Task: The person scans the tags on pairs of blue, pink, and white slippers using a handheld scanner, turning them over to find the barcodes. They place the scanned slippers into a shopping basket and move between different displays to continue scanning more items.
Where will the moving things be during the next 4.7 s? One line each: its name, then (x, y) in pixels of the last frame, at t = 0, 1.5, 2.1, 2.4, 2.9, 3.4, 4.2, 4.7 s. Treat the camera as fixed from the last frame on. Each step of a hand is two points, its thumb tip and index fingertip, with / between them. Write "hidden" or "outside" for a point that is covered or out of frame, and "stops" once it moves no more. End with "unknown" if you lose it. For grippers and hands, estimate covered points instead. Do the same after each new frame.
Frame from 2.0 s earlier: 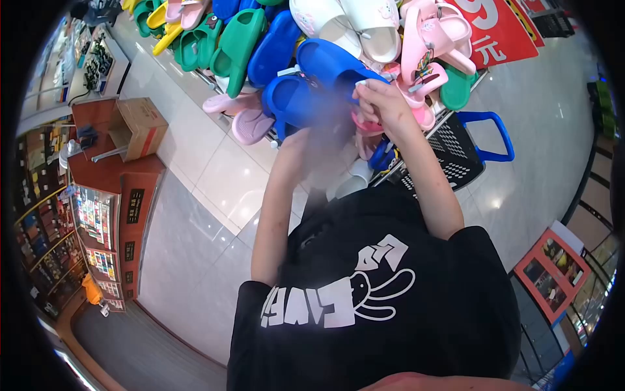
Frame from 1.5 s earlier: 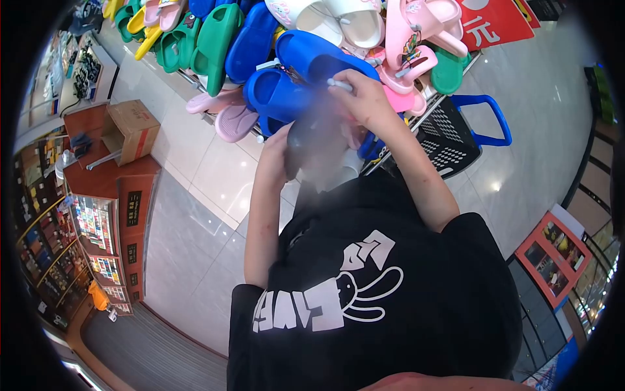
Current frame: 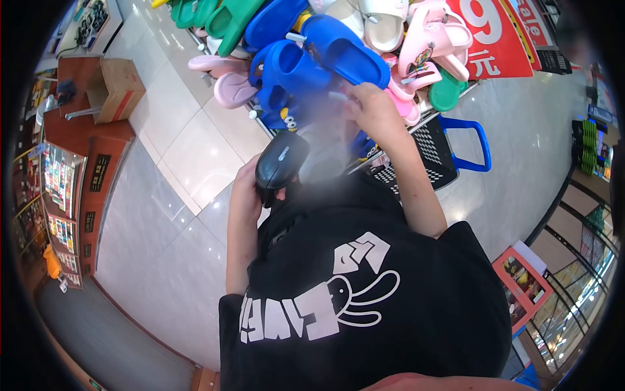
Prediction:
black handheld barcode scanner: (280, 164) (300, 188) (299, 175) (307, 166) (315, 141) (322, 146) (311, 121) (297, 124)
pair of blue bear slippers: (324, 65) (368, 83) (391, 69) (401, 73) (380, 75) (361, 85) (355, 105) (353, 107)
left hand: (266, 162)/(285, 158) (285, 185)/(304, 181) (283, 174)/(304, 171) (294, 162)/(315, 159) (302, 130)/(318, 121) (316, 137)/(321, 116) (308, 112)/(311, 88) (297, 113)/(302, 92)
right hand: (348, 103)/(347, 94) (388, 122)/(425, 85) (409, 105)/(446, 77) (410, 112)/(454, 85) (388, 118)/(432, 85) (375, 124)/(409, 85) (370, 138)/(391, 98) (372, 141)/(396, 100)

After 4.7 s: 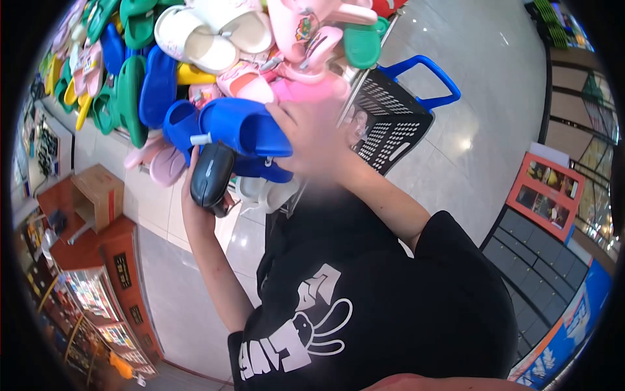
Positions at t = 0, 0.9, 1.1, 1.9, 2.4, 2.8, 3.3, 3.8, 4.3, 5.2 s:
black handheld barcode scanner: (213, 178) (250, 202) (256, 208) (278, 246) (273, 246) (271, 244) (246, 172) (250, 176) (264, 186) (262, 221)
pair of blue bear slippers: (246, 135) (237, 134) (240, 139) (236, 176) (233, 174) (233, 172) (245, 86) (234, 121) (241, 145) (244, 150)
left hand: (204, 171)/(203, 146) (241, 173)/(236, 156) (246, 189)/(245, 181) (260, 215)/(254, 201) (258, 214)/(251, 198) (256, 211)/(247, 190) (241, 150)/(247, 149) (236, 164)/(243, 168) (249, 176)/(255, 177) (250, 219)/(266, 218)
right hand: (282, 156)/(274, 105) (279, 173)/(277, 103) (284, 180)/(279, 113) (288, 216)/(269, 145) (288, 211)/(263, 147) (285, 203)/(261, 148) (277, 110)/(290, 49) (264, 145)/(271, 100) (270, 135)/(272, 120) (303, 160)/(308, 143)

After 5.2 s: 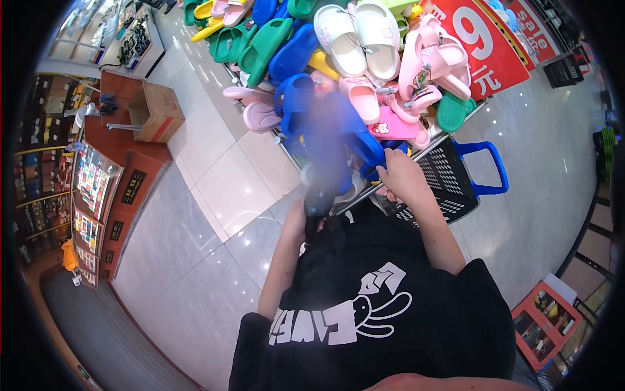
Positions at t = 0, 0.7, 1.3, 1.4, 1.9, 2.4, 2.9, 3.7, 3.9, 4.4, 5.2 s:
black handheld barcode scanner: (318, 200) (332, 212) (330, 223) (312, 224) (288, 212) (290, 183) (303, 156) (306, 156) (306, 157) (306, 157) (318, 163)
left hand: (310, 193)/(323, 201) (322, 209)/(332, 217) (319, 214)/(331, 219) (305, 215)/(318, 222) (285, 207)/(294, 213) (287, 177)/(298, 182) (302, 148)/(312, 152) (303, 149)/(312, 153) (303, 149)/(312, 153) (304, 152)/(314, 157) (317, 157)/(325, 164)
right hand: (381, 169)/(389, 159) (390, 205)/(397, 200) (376, 210)/(384, 201) (368, 214)/(376, 204) (358, 220)/(363, 214) (352, 131)/(357, 117) (336, 134)/(335, 122) (377, 97)/(374, 87) (378, 95)/(374, 87) (370, 106)/(374, 101) (368, 121)/(372, 121)

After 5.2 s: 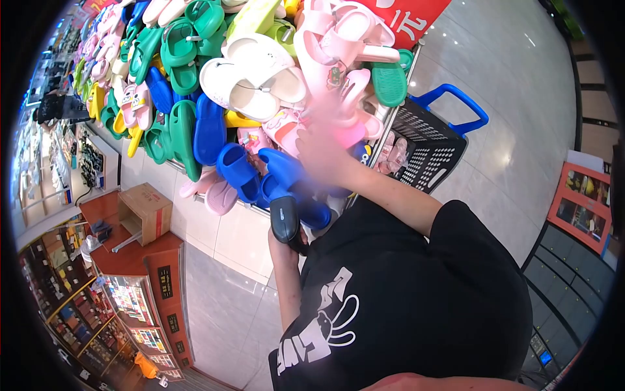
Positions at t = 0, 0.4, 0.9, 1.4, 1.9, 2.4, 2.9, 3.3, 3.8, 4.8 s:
black handheld barcode scanner: (285, 221) (289, 221) (291, 222) (291, 223) (292, 223) (292, 221) (291, 220) (299, 226) (296, 230) (294, 296)
pair of blue bear slippers: (293, 186) (293, 186) (293, 186) (293, 186) (293, 186) (293, 186) (293, 186) (282, 181) (277, 182) (291, 224)
left hand: (281, 217)/(292, 217) (286, 219)/(295, 219) (287, 220)/(296, 218) (286, 220)/(297, 218) (285, 219)/(296, 216) (284, 218)/(297, 216) (282, 218)/(293, 214) (282, 225)/(291, 217) (272, 230)/(281, 220) (284, 271)/(294, 261)
right hand: (305, 159)/(309, 156) (311, 157)/(306, 147) (312, 157)/(305, 146) (313, 159)/(304, 144) (315, 159)/(303, 143) (315, 160)/(303, 145) (305, 172)/(301, 153) (284, 190)/(276, 159) (289, 176)/(279, 152) unknown

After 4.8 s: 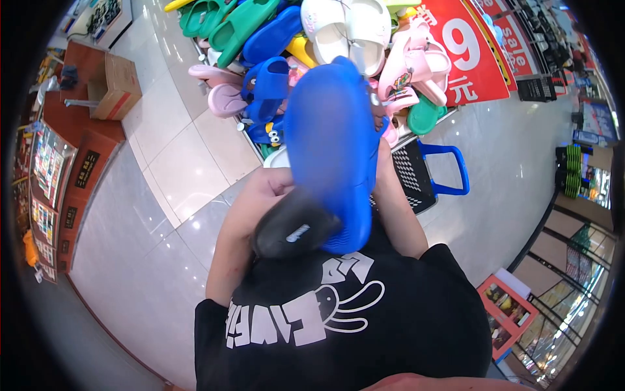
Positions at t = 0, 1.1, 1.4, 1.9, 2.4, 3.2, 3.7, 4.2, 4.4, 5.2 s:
black handheld barcode scanner: (293, 227) (231, 251) (258, 260) (233, 250) (219, 232) (236, 200) (235, 212) (238, 238) (247, 238) (267, 209)
pair of blue bear slippers: (332, 152) (309, 155) (322, 163) (321, 169) (287, 154) (282, 126) (289, 126) (282, 145) (283, 152) (277, 131)
left hand: (307, 189)/(315, 187) (258, 225)/(276, 189) (291, 236)/(289, 189) (264, 227)/(304, 179) (246, 221)/(265, 181) (267, 161)/(267, 135) (274, 179)/(277, 140) (275, 205)/(271, 159) (283, 206)/(273, 160) (292, 170)/(279, 143)

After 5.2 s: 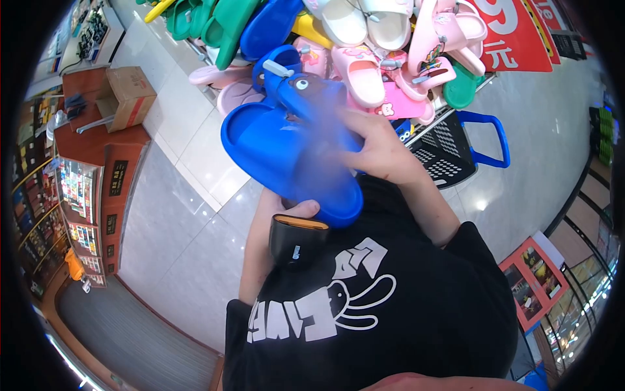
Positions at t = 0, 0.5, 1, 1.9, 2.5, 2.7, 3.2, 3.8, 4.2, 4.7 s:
black handheld barcode scanner: (298, 241) (330, 253) (324, 242) (303, 244) (295, 234) (258, 245) (270, 243) (255, 238) (255, 230) (249, 214)
pair of blue bear slippers: (298, 142) (325, 118) (359, 120) (336, 102) (381, 107) (304, 143) (286, 153) (285, 158) (287, 153) (279, 141)
left hand: (318, 202)/(301, 159) (345, 206)/(338, 166) (327, 204)/(336, 170) (309, 205)/(322, 187) (298, 190)/(299, 160) (263, 208)/(299, 177) (273, 216)/(298, 196) (260, 201)/(285, 188) (263, 193)/(286, 191) (257, 176)/(283, 175)
right hand: (328, 153)/(325, 127) (341, 119)/(322, 97) (351, 130)/(333, 107) (337, 100)/(333, 88) (373, 117)/(367, 97) (345, 153)/(344, 115) (330, 156)/(320, 126) (324, 158)/(319, 121) (323, 155)/(319, 119) (316, 141)/(311, 106)

